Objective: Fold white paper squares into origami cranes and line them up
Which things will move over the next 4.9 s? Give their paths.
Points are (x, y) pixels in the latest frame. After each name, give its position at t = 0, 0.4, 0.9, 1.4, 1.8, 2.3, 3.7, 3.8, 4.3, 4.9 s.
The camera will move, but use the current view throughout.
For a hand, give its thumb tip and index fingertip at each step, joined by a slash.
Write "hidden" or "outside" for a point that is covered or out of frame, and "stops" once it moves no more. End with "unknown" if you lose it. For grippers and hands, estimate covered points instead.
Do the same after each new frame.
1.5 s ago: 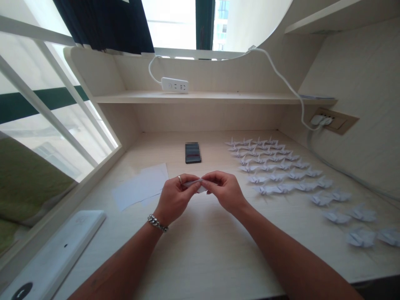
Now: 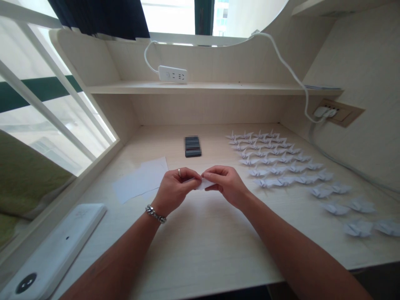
right hand: (204, 176)/(202, 177) (202, 177)/(202, 175) (202, 176)/(201, 176) (201, 179)/(202, 174) (203, 179)/(204, 173) (204, 180)/(205, 173) (209, 183)/(205, 177) (209, 184)/(204, 176) (209, 177)/(206, 174) (202, 176)/(197, 173)

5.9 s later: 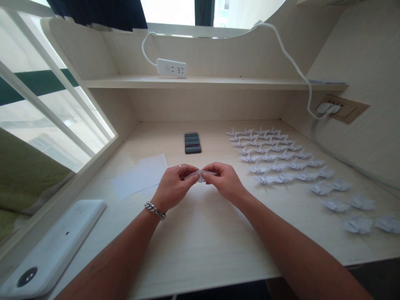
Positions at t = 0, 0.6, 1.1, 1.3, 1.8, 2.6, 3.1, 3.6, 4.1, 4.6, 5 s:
left hand: (202, 175)/(201, 175) (203, 178)/(201, 175) (199, 179)/(199, 178) (199, 179)/(200, 178) (201, 178)/(200, 175) (201, 174)/(196, 171) (199, 174)/(197, 173) (198, 172)/(197, 169) (200, 176)/(198, 172) (197, 172)/(192, 169) (200, 179)/(198, 176)
right hand: (201, 174)/(201, 173) (200, 178)/(201, 175) (201, 179)/(201, 176) (201, 179)/(201, 176) (201, 178)/(200, 176) (200, 176)/(203, 172) (198, 176)/(200, 178) (200, 175)/(200, 179) (203, 179)/(202, 183) (204, 178)/(201, 179) (203, 178)/(202, 182)

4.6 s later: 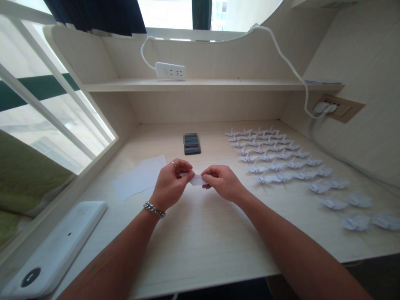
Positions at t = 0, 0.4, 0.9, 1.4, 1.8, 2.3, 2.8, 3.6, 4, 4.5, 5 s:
left hand: (196, 173)/(191, 169) (199, 179)/(197, 177) (196, 179)/(197, 176) (195, 178)/(194, 177) (196, 177)/(196, 172) (201, 172)/(198, 175) (202, 175)/(201, 179) (200, 173)/(197, 171) stops
right hand: (203, 178)/(200, 179) (202, 178)/(201, 182) (204, 177)/(203, 182) (205, 182)/(201, 184) (203, 181)/(203, 186) (201, 175)/(200, 178) (200, 176)/(201, 172) (202, 173)/(198, 168) stops

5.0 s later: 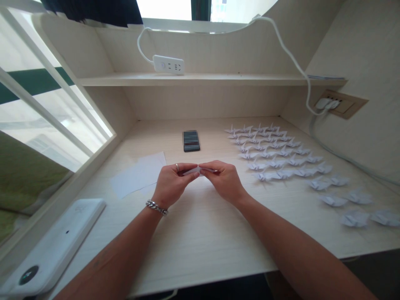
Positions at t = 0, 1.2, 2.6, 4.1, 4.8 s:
folded white origami paper: (198, 171) (204, 175) (199, 176) stops
left hand: (201, 173)/(198, 167) (197, 172)/(198, 169) (200, 174)/(198, 172) (200, 178)/(200, 176) (201, 175)/(198, 173)
right hand: (202, 171)/(197, 166) (203, 170)/(202, 168) (199, 174)/(199, 171) stops

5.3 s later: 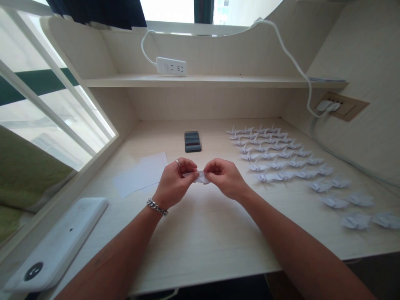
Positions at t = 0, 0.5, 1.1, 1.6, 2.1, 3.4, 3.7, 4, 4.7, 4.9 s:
left hand: (202, 174)/(196, 170) (203, 178)/(201, 176) (203, 179)/(202, 177) (196, 178)/(200, 173) (197, 174)/(197, 170) (201, 173)/(201, 173) stops
right hand: (205, 176)/(205, 173) (202, 178)/(203, 174) (205, 179)/(204, 176) (207, 176)/(207, 174) (213, 169)/(209, 166) (199, 173)/(199, 173) stops

